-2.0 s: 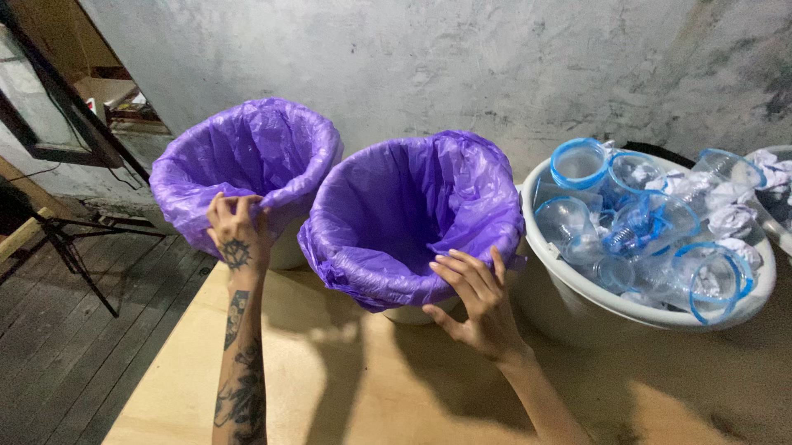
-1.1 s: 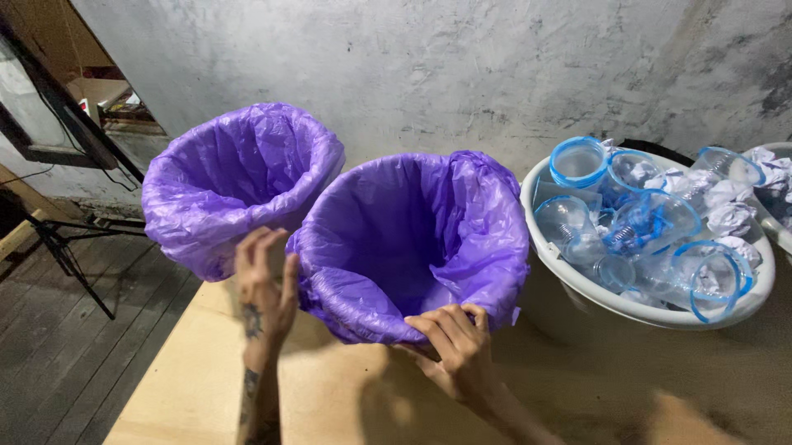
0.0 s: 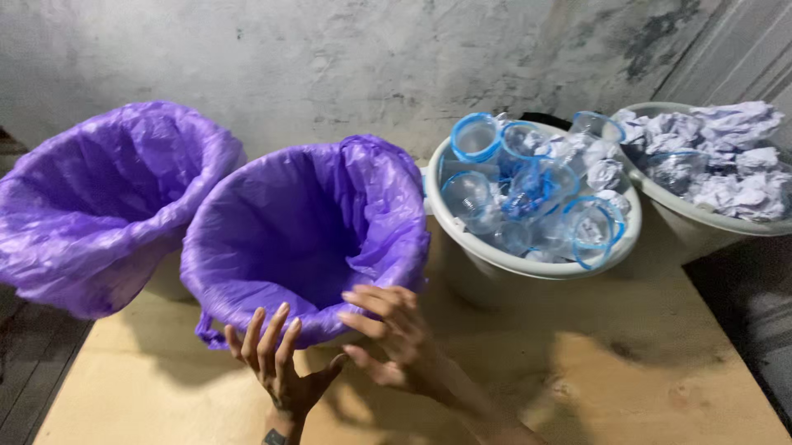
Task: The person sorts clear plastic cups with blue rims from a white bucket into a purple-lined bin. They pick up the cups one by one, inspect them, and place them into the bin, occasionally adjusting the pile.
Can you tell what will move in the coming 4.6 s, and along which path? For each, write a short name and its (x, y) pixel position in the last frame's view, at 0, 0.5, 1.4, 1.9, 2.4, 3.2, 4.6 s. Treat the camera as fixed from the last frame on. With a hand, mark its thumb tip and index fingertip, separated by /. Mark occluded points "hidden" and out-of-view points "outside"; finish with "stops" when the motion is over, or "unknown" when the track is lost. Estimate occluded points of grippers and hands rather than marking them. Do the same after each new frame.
bin with dark purple liner: (307, 244) (298, 246) (294, 253) (294, 253) (294, 253) (297, 224) (300, 223)
white bucket of cups and paper: (533, 210) (533, 210) (522, 205) (528, 209) (522, 208) stops
clear plastic cup with blue rim: (470, 200) (470, 200) (470, 200) (470, 200) (470, 200) (470, 200) (388, 199)
left hand: (342, 351)/(296, 325) (326, 325)/(310, 326) (454, 362)/(457, 347) (472, 260)/(471, 217) (500, 207)/(460, 167) (339, 277)/(341, 275) (397, 209)/(388, 171)
right hand: (349, 346)/(347, 315) (512, 267)/(525, 253) (509, 264)/(520, 255) (515, 273)/(537, 263) (507, 275)/(530, 253) (448, 264)/(450, 255) (563, 269)/(610, 198)

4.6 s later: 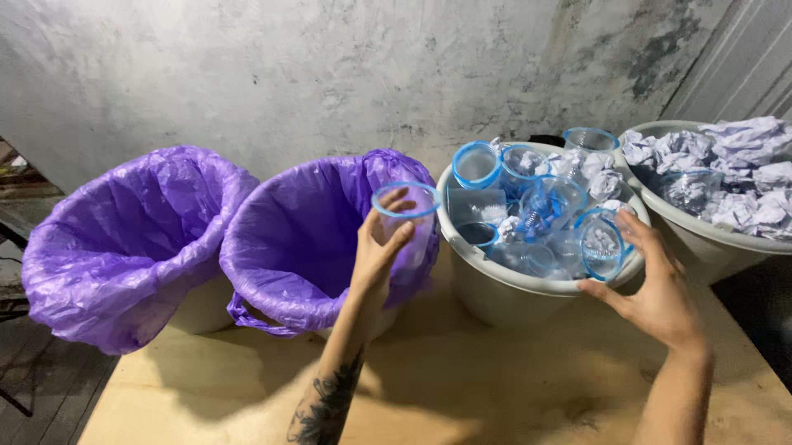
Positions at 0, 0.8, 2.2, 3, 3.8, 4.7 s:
clear plastic cup with blue rim: (403, 218) (414, 226) (419, 235) stops
clear plastic cup with blue rim: (589, 247) (602, 234) (423, 234) stops
left hand: (413, 227)/(403, 191) (395, 220)/(397, 201) (427, 250)/(407, 214) stops
right hand: (581, 283)/(624, 212) (629, 250)/(661, 200) (459, 262)/(452, 198) (447, 270)/(447, 206) (451, 263)/(453, 210) (452, 256)/(455, 201)

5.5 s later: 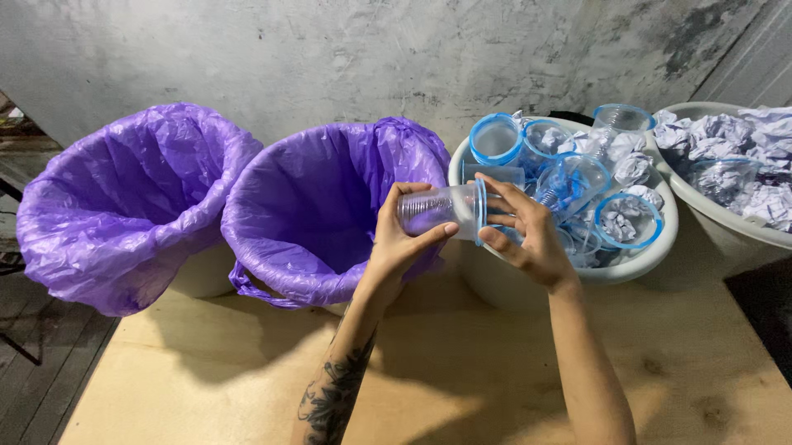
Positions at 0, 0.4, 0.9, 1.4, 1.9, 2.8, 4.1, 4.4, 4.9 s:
clear plastic cup with blue rim: (439, 211) (440, 212) (431, 210) (441, 209) (463, 253) (459, 224) (473, 204) (473, 208) (471, 195)
clear plastic cup with blue rim: (448, 211) (447, 212) (437, 208) (447, 207) (464, 248) (457, 221) (469, 203) (468, 207) (466, 195)
left hand: (454, 228)/(429, 192) (455, 226)/(428, 191) (446, 224)/(420, 191) (445, 225)/(425, 192) (443, 217)/(451, 206) (420, 198)/(427, 201) (436, 209)/(419, 165) (441, 229)/(416, 161) (435, 209)/(407, 161)
right hand: (479, 234)/(480, 175) (483, 231)/(483, 175) (532, 205)/(530, 182) (478, 227)/(488, 231) (502, 225)/(494, 222) (511, 229)/(506, 189) (499, 233)/(522, 178) (500, 237)/(528, 183) (582, 221)/(592, 188)

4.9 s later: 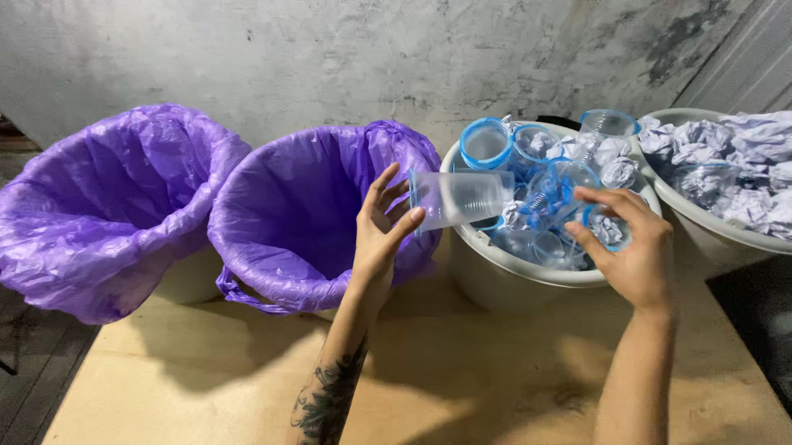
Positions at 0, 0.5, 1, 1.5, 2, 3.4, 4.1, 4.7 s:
clear plastic cup with blue rim: (462, 199) (444, 203) (441, 200) (431, 200) (459, 211) (458, 218) (472, 200) (461, 193)
clear plastic cup with blue rim: (457, 199) (439, 203) (436, 201) (426, 201) (454, 210) (454, 218) (473, 202) (463, 196)
clear plastic cup with blue rim: (547, 247) (545, 241) (585, 230) (497, 197) (465, 212) (463, 218) (468, 197) (459, 188)
left hand: (427, 213)/(399, 164) (410, 218)/(400, 167) (409, 213)/(403, 168) (397, 214)/(392, 169) (425, 229)/(414, 177) (423, 214)/(418, 180) (445, 232)/(442, 201) (437, 223)/(428, 216)
right hand: (569, 226)/(580, 194) (546, 241)/(557, 219) (648, 203)/(611, 196) (542, 200)/(534, 169) (501, 222)/(500, 192) (503, 223)/(494, 205) (457, 230)/(461, 206) (473, 243)/(488, 218)

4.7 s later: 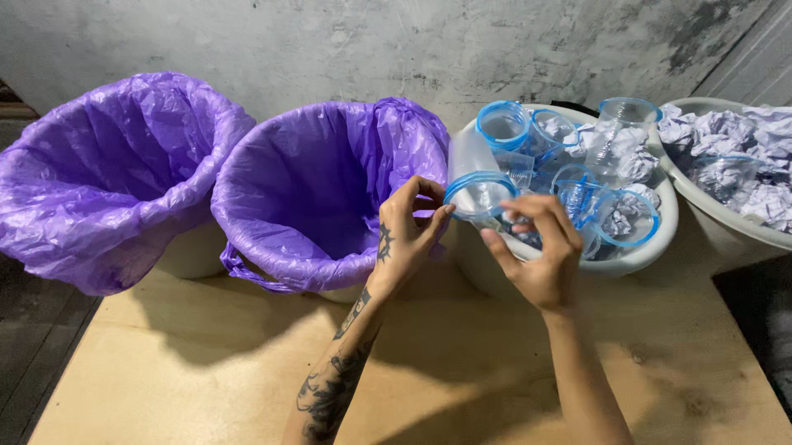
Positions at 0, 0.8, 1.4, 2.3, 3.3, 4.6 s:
bin with dark purple liner: (329, 198) (329, 198) (329, 198) (343, 207) (337, 224) (337, 224)
clear plastic cup with blue rim: (476, 176) (490, 183) (488, 189) (526, 188) (396, 221) (335, 187)
clear plastic cup with blue rim: (478, 179) (489, 188) (487, 194) (528, 193) (402, 221) (416, 184)
clear plastic cup with blue rim: (475, 171) (493, 178) (491, 184) (523, 182) (385, 222) (337, 252)
left hand: (450, 206)/(440, 199) (455, 216)/(455, 205) (449, 224)/(455, 207) (408, 265)/(418, 236) (339, 240)/(356, 195) (331, 214)/(315, 165)
right hand: (488, 228)/(505, 203) (511, 225)/(521, 216) (494, 237)/(517, 221) (543, 203)/(555, 199) (433, 199)/(430, 188) (439, 177)/(439, 163)

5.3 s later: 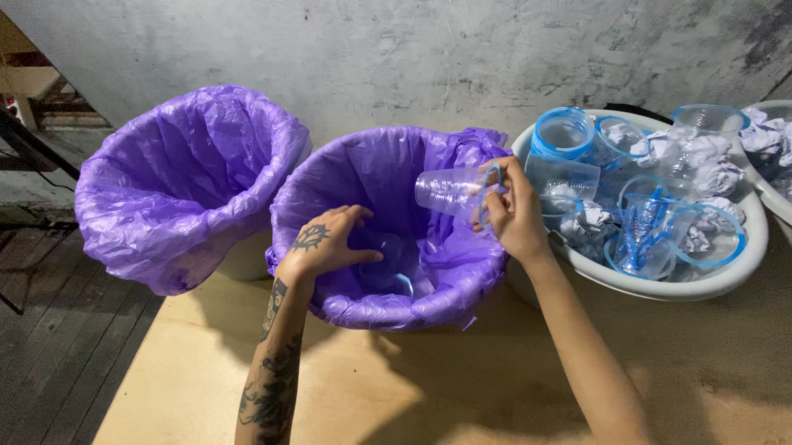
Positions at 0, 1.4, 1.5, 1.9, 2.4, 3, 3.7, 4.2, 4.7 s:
clear plastic cup with blue rim: (455, 194) (411, 250) (415, 248) hidden hidden hidden hidden hidden hidden
clear plastic cup with blue rim: (561, 180) (553, 189) (553, 189) (538, 147) (414, 213) (408, 252) (409, 257) stops
crumpled blue-printed plastic cup with straw: (641, 232) (641, 232) (641, 232) (641, 232) (641, 232) (641, 232) (548, 182) (405, 198) (388, 207)
left hand: (380, 259)/(368, 214) (420, 262)/(428, 232) (436, 261)/(441, 231) (444, 243)/(435, 193) (421, 240)/(404, 180) (400, 260)/(386, 218) (481, 250)/(444, 141) (397, 236)/(385, 171) (383, 241)/(380, 178)
right hand: (490, 192)/(483, 171) (559, 207)/(569, 163) (563, 204)/(569, 162) (544, 184)/(565, 143) (471, 251)/(479, 212) (693, 190)/(691, 171) (554, 187)/(560, 171) (451, 186)/(451, 151) (488, 174)/(484, 166)

